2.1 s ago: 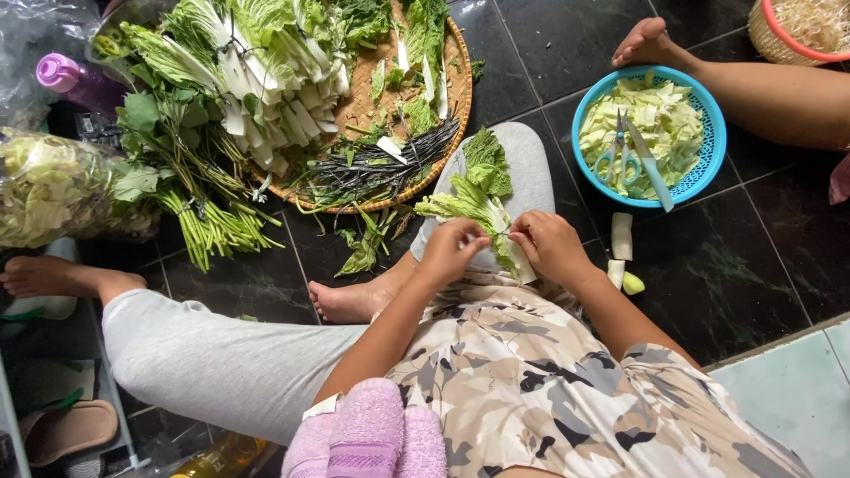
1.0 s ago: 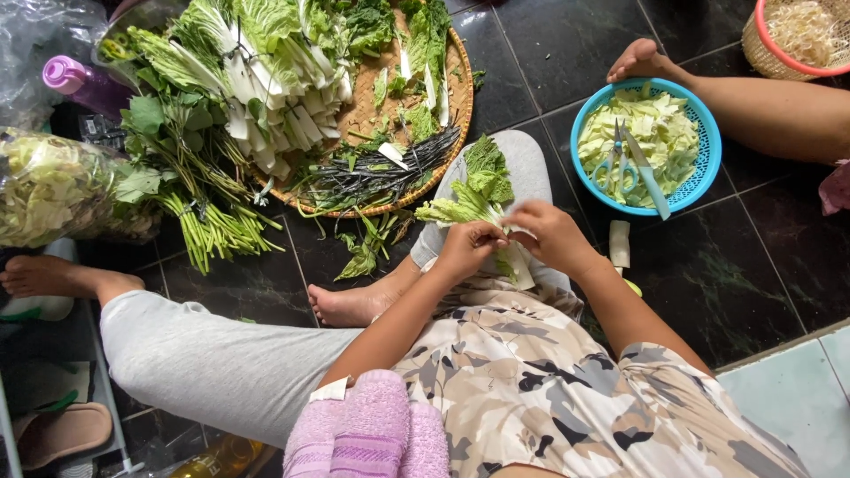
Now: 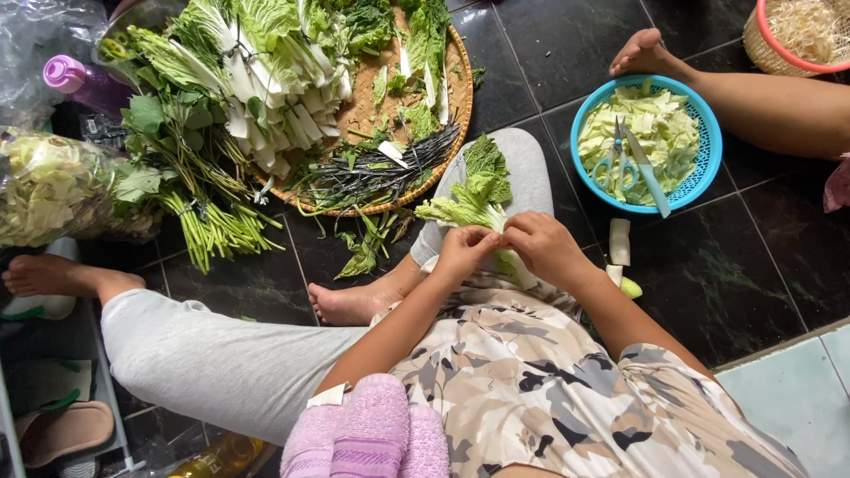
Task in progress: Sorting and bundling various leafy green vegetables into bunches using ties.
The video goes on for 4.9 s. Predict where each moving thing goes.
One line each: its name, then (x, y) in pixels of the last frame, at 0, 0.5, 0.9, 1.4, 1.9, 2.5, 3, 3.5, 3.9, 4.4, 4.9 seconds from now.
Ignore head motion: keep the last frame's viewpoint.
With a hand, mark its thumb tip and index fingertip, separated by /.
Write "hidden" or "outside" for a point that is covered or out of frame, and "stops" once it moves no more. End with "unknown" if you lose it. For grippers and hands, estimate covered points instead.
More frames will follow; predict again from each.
white-stemmed napa cabbage bunch: (487, 215) (488, 215) (486, 215) (484, 215) (484, 215) (487, 213) (483, 207) (211, 7) (244, 56) stops
leafy green napa cabbage bunch: (428, 44) (428, 44) (428, 44) (428, 44) (428, 44) (428, 44) (428, 44) (428, 44) (428, 44) (434, 43) outside
left hand: (503, 232)/(501, 238) (495, 234)/(494, 233) (493, 232)/(490, 232) (492, 233)/(494, 236) (494, 232)/(491, 236) (482, 225)/(478, 225) (439, 218)/(432, 226) (434, 232)/(428, 240) (433, 229)/(424, 235) (432, 229)/(424, 236) (415, 218)/(417, 220)
right hand: (504, 240)/(510, 244) (504, 231)/(500, 233) (499, 235)/(498, 234) (499, 237)/(499, 235) (502, 238)/(500, 238) (510, 249)/(511, 246) (500, 232)/(502, 228) (212, 35)/(216, 27) (268, 112)/(267, 101) (421, 93)/(455, 66) (404, 23)/(404, 23)

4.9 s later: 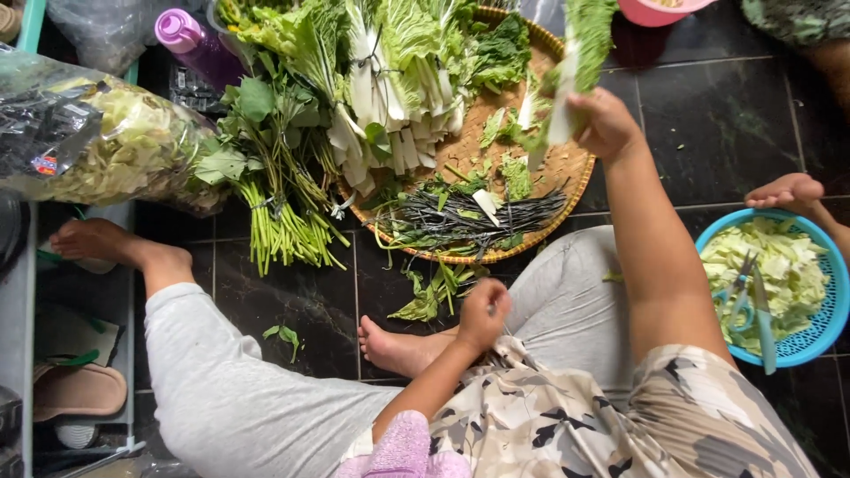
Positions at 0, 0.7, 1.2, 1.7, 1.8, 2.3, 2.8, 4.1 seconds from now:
leafy green napa cabbage bunch: (575, 64) (389, 230) (387, 230) (414, 218) (403, 225) (427, 251) (424, 234) (403, 259)
small napa cabbage leaf: hidden (544, 106) (544, 106) (544, 106) (544, 106) (544, 106) (557, 86) hidden
left hand: (505, 296)/(507, 298) (385, 233)/(381, 222) (400, 231)/(372, 224) (433, 250)/(436, 234) (420, 251)/(428, 234) (430, 243)/(434, 231) (434, 230)/(441, 226) (429, 241)/(417, 265)
right hand: (567, 96)/(563, 92) (489, 261)/(497, 260) (490, 208)/(507, 180) (438, 235)/(442, 232) (438, 256)/(441, 255) (504, 158)/(510, 146) (548, 124)/(557, 115) (532, 158)/(534, 153)

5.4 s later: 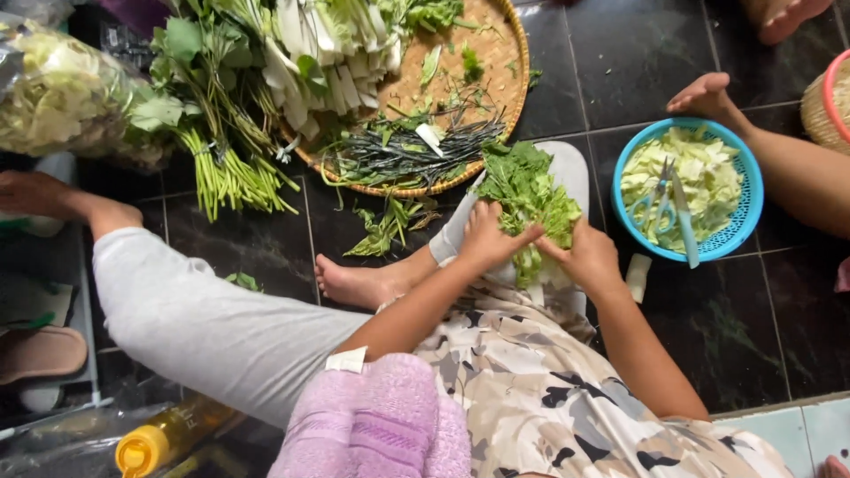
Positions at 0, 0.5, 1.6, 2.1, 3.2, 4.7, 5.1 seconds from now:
leafy green napa cabbage bunch: (530, 210) (531, 236) (531, 236) (531, 236) (596, 177) (519, 209) (525, 212)
black twist tie: hidden hidden (462, 186) (505, 206) (545, 256) hidden (562, 254)
left hand: (550, 228)/(500, 208) (399, 198)/(376, 186) (441, 197)/(447, 208) (515, 223)/(525, 193) (526, 256)/(527, 260) (526, 265)/(525, 263) (547, 250)/(540, 248)
right hand: (529, 240)/(571, 243) (554, 234)/(591, 197) (484, 170)/(485, 166) (498, 206)/(503, 204) (599, 220)/(604, 200) (532, 256)/(533, 235) (575, 237)/(575, 245)

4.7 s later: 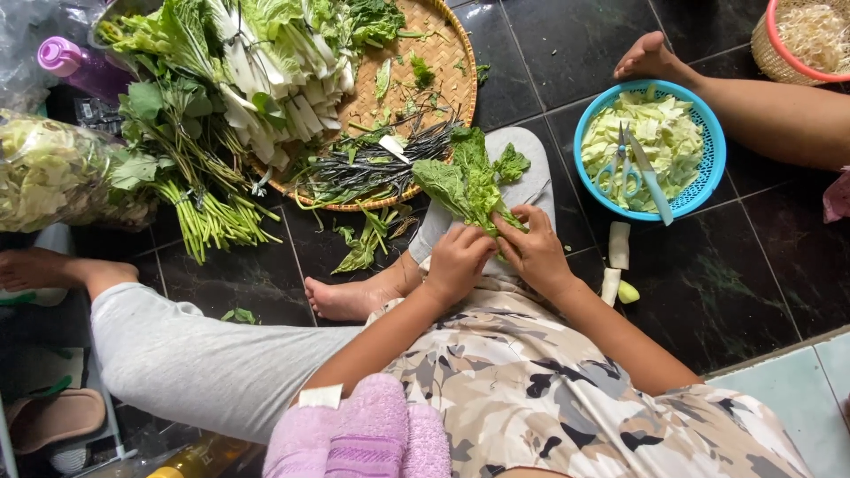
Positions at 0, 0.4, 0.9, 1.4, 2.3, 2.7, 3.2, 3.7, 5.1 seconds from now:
leafy green napa cabbage bunch: (478, 197) (484, 198) (484, 200) (484, 209) stops
black twist tie: hidden (527, 231) (521, 200) (508, 221) (499, 232) (496, 235) stops
left hand: (493, 248)/(492, 247) (510, 230)/(503, 230) (513, 223)/(505, 223) (503, 241)/(504, 240) (501, 238)/(498, 231) (494, 244)/(492, 244) (491, 236)/(488, 234) (490, 234)/(487, 228) (494, 241)/(494, 239)
right hand: (498, 238)/(495, 219) (537, 213)/(539, 221) (523, 207)/(523, 205) (501, 232)/(502, 230) (499, 239)/(499, 227) (499, 225)/(499, 227) (497, 244)/(498, 241) stops

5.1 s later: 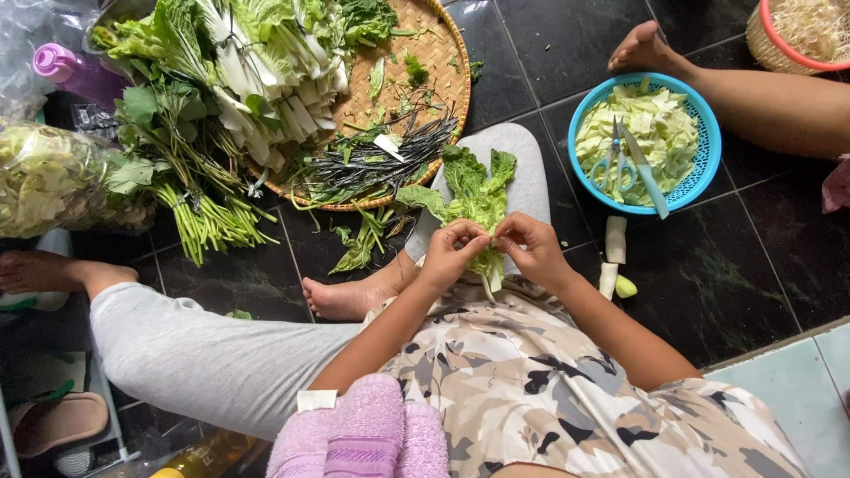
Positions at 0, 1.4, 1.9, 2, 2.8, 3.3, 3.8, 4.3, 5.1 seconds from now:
leafy green napa cabbage bunch: (479, 212) (474, 221) (474, 218) (474, 216) (473, 215) (471, 214) (471, 215) (474, 215) (436, 215)
left hand: (490, 239)/(490, 236) (484, 262)/(480, 262) (493, 250)/(495, 247) (492, 249)/(492, 245) (490, 241)/(489, 240) (491, 241)/(491, 241) (486, 240)/(484, 240) (477, 239)/(473, 239) (438, 251)/(442, 237)
right hand: (495, 236)/(494, 236) (504, 239)/(514, 242) (497, 239)/(499, 245) (496, 236)/(498, 238) (499, 240)/(500, 240) (498, 238)/(501, 236) (498, 242)/(498, 242) (506, 247)/(508, 246) (448, 272)/(450, 239)

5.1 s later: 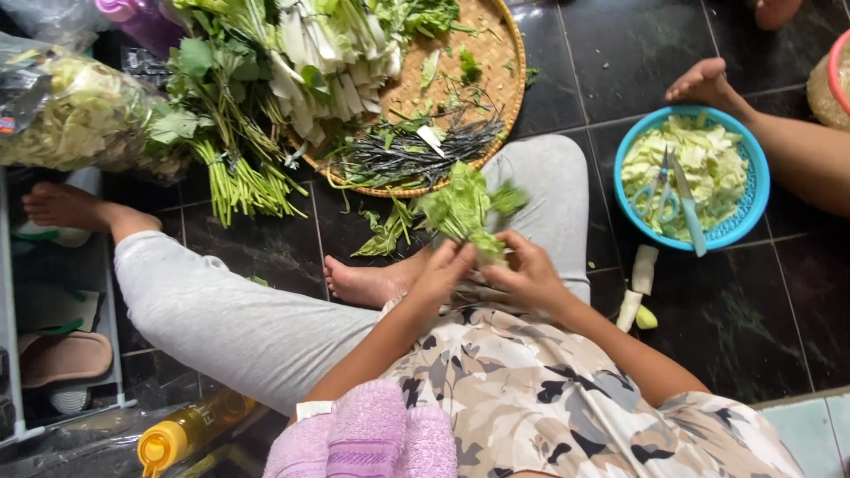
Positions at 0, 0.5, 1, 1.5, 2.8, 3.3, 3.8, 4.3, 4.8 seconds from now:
leafy green napa cabbage bunch: (469, 216) (333, 120) (249, 24) (249, 24) hidden hidden hidden hidden hidden
clump of green leaf scraps: (389, 231) (389, 231) (389, 231) (389, 231) (389, 231) (379, 239) (375, 225) (379, 230) (383, 182)
left hand: (477, 253)/(481, 239) (396, 279)/(394, 248) (389, 275)/(381, 246) (393, 260)/(385, 238) (412, 295)/(406, 262) (422, 313)/(415, 278) (432, 304)/(418, 278) (384, 221)/(379, 221) (394, 223)/(384, 209)
right hand: (481, 276)/(487, 243) (342, 153)/(343, 128) (300, 66)/(310, 51) (384, 36)/(393, 52) (421, 142)/(429, 136) (402, 227)/(395, 219) (392, 224)/(384, 221) (401, 187)/(395, 215) (529, 146)/(529, 179)

